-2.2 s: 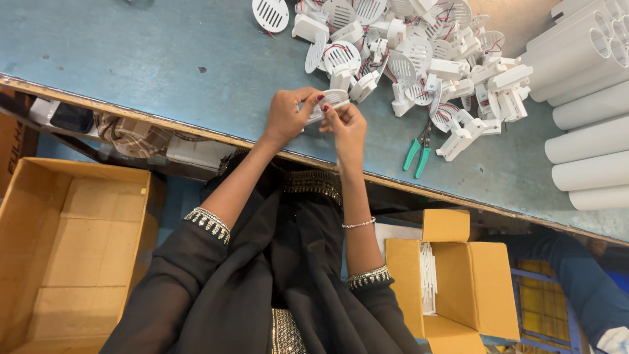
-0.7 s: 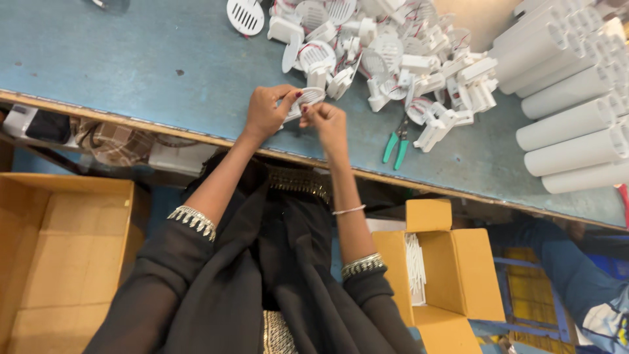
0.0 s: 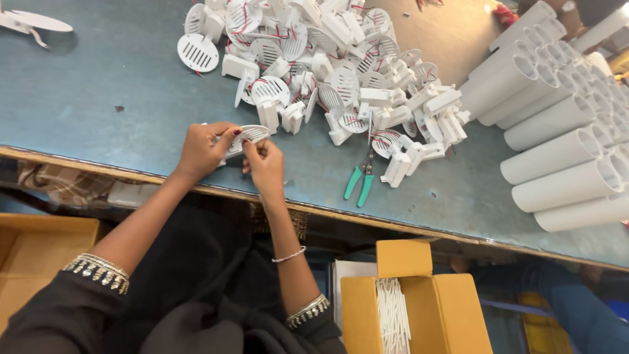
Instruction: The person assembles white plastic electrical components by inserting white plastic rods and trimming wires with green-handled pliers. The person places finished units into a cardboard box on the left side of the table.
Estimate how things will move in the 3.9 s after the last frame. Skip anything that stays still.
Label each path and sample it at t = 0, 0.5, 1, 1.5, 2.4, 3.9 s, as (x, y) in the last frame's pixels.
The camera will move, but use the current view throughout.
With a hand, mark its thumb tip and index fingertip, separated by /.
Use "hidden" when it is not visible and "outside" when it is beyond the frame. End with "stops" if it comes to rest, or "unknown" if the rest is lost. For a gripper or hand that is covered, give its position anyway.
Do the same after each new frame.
white slotted disc and adapter assembly: (242, 141) (243, 146) (227, 139) (218, 143) (210, 141) (215, 139)
thin white plastic rod: (252, 145) (260, 150) (255, 145) (245, 146) (236, 144) (236, 148)
left hand: (237, 130)/(240, 129) (238, 138)/(242, 140) (222, 133)/(231, 120) outside (183, 323)/(256, 307) (226, 131)/(227, 134)
right hand: (246, 139)/(245, 145) (254, 155)/(251, 149) (247, 149)/(244, 149) (238, 148)/(237, 148) (236, 142)/(230, 139) (257, 144)/(258, 148)

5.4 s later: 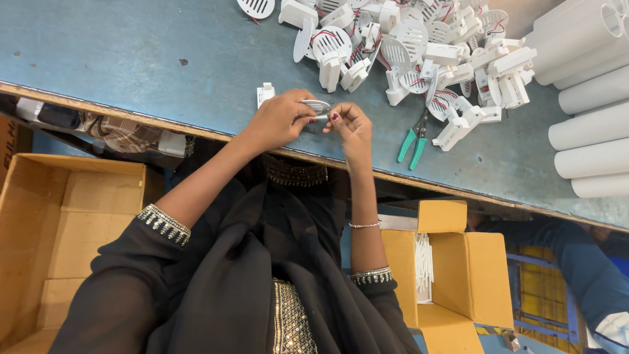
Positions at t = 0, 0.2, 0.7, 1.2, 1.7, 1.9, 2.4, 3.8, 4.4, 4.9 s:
white slotted disc and adapter assembly: (300, 106) (298, 105) (297, 105) (293, 108) (317, 112) (311, 110) (283, 106) (241, 94) stops
thin white plastic rod: (319, 118) (320, 118) (319, 118) (321, 125) (330, 126) (324, 124) (309, 123) (299, 137) (300, 142) (300, 146)
green-handled pliers: (415, 140) (415, 140) (415, 140) (403, 138) (361, 165) (340, 144) (333, 142) (339, 177) (308, 182) (308, 185)
left hand: (311, 121)/(312, 118) (311, 121)/(314, 116) (316, 121)/(317, 114) (316, 129)/(312, 123) (318, 134)/(326, 120) (312, 134)/(320, 122) (278, 130)/(288, 117) (295, 136)/(298, 141) (298, 143)/(300, 148) (299, 147)/(295, 152)
right hand: (333, 112)/(331, 112) (334, 115)/(332, 110) (328, 119)/(326, 111) (391, 139)/(414, 131) (351, 148)/(352, 142) (329, 127)/(329, 125) (329, 122)/(328, 124) (342, 183)/(320, 159) (296, 199)/(302, 149) (293, 205)/(299, 151)

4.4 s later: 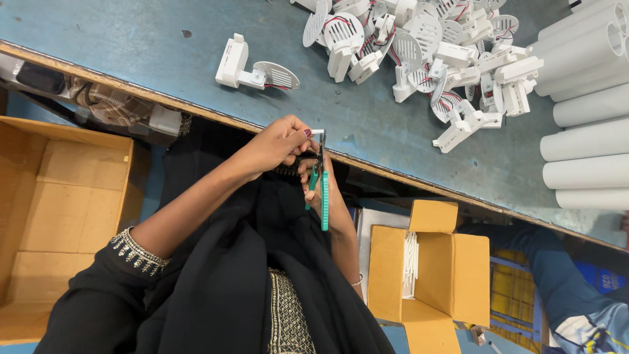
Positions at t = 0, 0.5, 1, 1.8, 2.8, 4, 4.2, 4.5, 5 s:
white slotted disc and adapter assembly: (255, 73) (255, 73) (255, 73) (255, 73) (261, 66) (268, 76) (272, 73) (271, 73) (268, 65)
thin white plastic rod: (311, 132) (310, 136) (305, 138) (304, 119) (346, 96) (320, 94) (306, 89) (302, 85) (290, 71)
green-handled pliers: (320, 179) (318, 181) (320, 182) (352, 151) (384, 129) stops
left hand: (308, 133)/(309, 138) (310, 138)/(304, 142) (310, 140)/(303, 141) (308, 121)/(304, 126) (293, 95)/(296, 83) (277, 66)/(282, 54) (276, 68)/(287, 52) (276, 65)/(284, 59) (266, 53)/(273, 46)
right hand: (305, 195)/(311, 140) (300, 199)/(308, 142) (327, 166)/(309, 143) (343, 141)/(362, 120) (324, 98)/(328, 90) (298, 92)/(296, 84) (284, 83)/(280, 81) (292, 84)/(287, 75) (281, 72)/(282, 64)

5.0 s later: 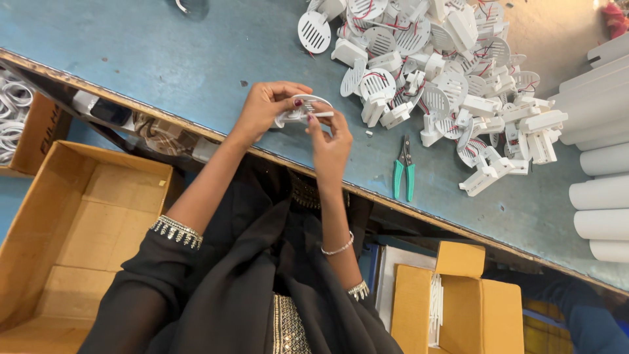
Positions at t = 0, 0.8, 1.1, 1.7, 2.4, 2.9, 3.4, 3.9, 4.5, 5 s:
white slotted disc and adapter assembly: (300, 110) (302, 109) (300, 110) (304, 112) (282, 116) (287, 119) (289, 120) (280, 117) (281, 123) (290, 125)
left hand: (300, 100)/(306, 96) (301, 101)/(306, 98) (301, 102)/(307, 98) (304, 106)/(310, 98) (306, 129)/(308, 125) (311, 133)/(312, 127) (309, 132)/(309, 129) (307, 128)/(308, 124) (310, 134)/(312, 128) (318, 141)/(317, 134)
right hand: (311, 116)/(312, 110) (306, 111)/(305, 113) (312, 117)/(310, 112) (329, 116)/(326, 116) (371, 137)/(366, 139) (324, 132)/(319, 127) (329, 130)/(324, 132) (319, 131)/(314, 125) (318, 131)/(316, 130) (327, 129)/(327, 128)

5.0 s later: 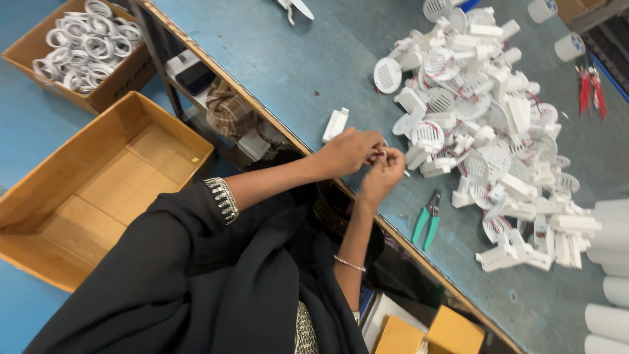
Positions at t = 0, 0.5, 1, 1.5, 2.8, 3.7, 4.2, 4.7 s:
white slotted disc and adapter assembly: (352, 136) (352, 133) (351, 139) (360, 141) (359, 161) stops
green-handled pliers: (429, 219) (429, 219) (429, 219) (429, 219) (423, 219) (379, 202) (376, 205) (375, 207)
left hand: (376, 155)/(377, 149) (371, 153)/(378, 148) (369, 163)/(375, 158) (373, 169)/(373, 164) (379, 158)/(376, 158) (382, 167)/(381, 168) (381, 169)/(382, 169) (378, 173)/(382, 171)
right hand: (382, 151)/(383, 150) (383, 156)/(386, 151) (378, 165)/(376, 163) (390, 167)/(385, 170) (429, 216)/(426, 206) (373, 205)/(375, 179) (364, 205)/(373, 182) (389, 207)/(373, 183)

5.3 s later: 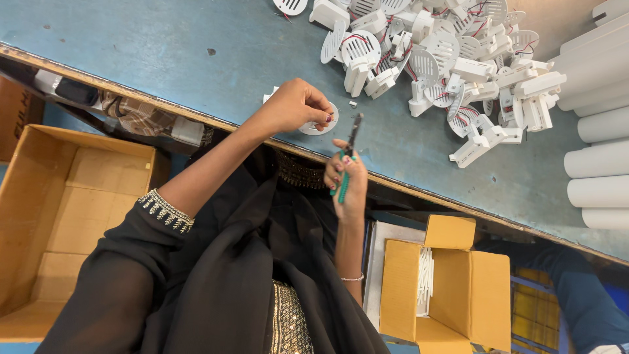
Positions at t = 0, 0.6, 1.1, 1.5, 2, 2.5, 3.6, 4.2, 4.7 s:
white slotted disc and adapter assembly: (307, 114) (308, 127) (305, 131) (304, 131) (303, 131) (307, 130) outside outside outside
green-handled pliers: (346, 159) (345, 165) (344, 168) (342, 167) (342, 169) (349, 167) (395, 138) stops
left hand: (327, 119)/(329, 117) (323, 126)/(327, 128) (321, 128)/(324, 131) (323, 128)/(325, 133) (324, 129)/(324, 133) (324, 130)/(327, 133) outside (195, 1)/outside outside
right hand: (347, 157)/(333, 140) (333, 184)/(333, 136) (331, 195)/(329, 141) (332, 182)/(329, 140) (355, 175)/(331, 142) (355, 167)/(336, 144) (410, 122)/(402, 116) stops

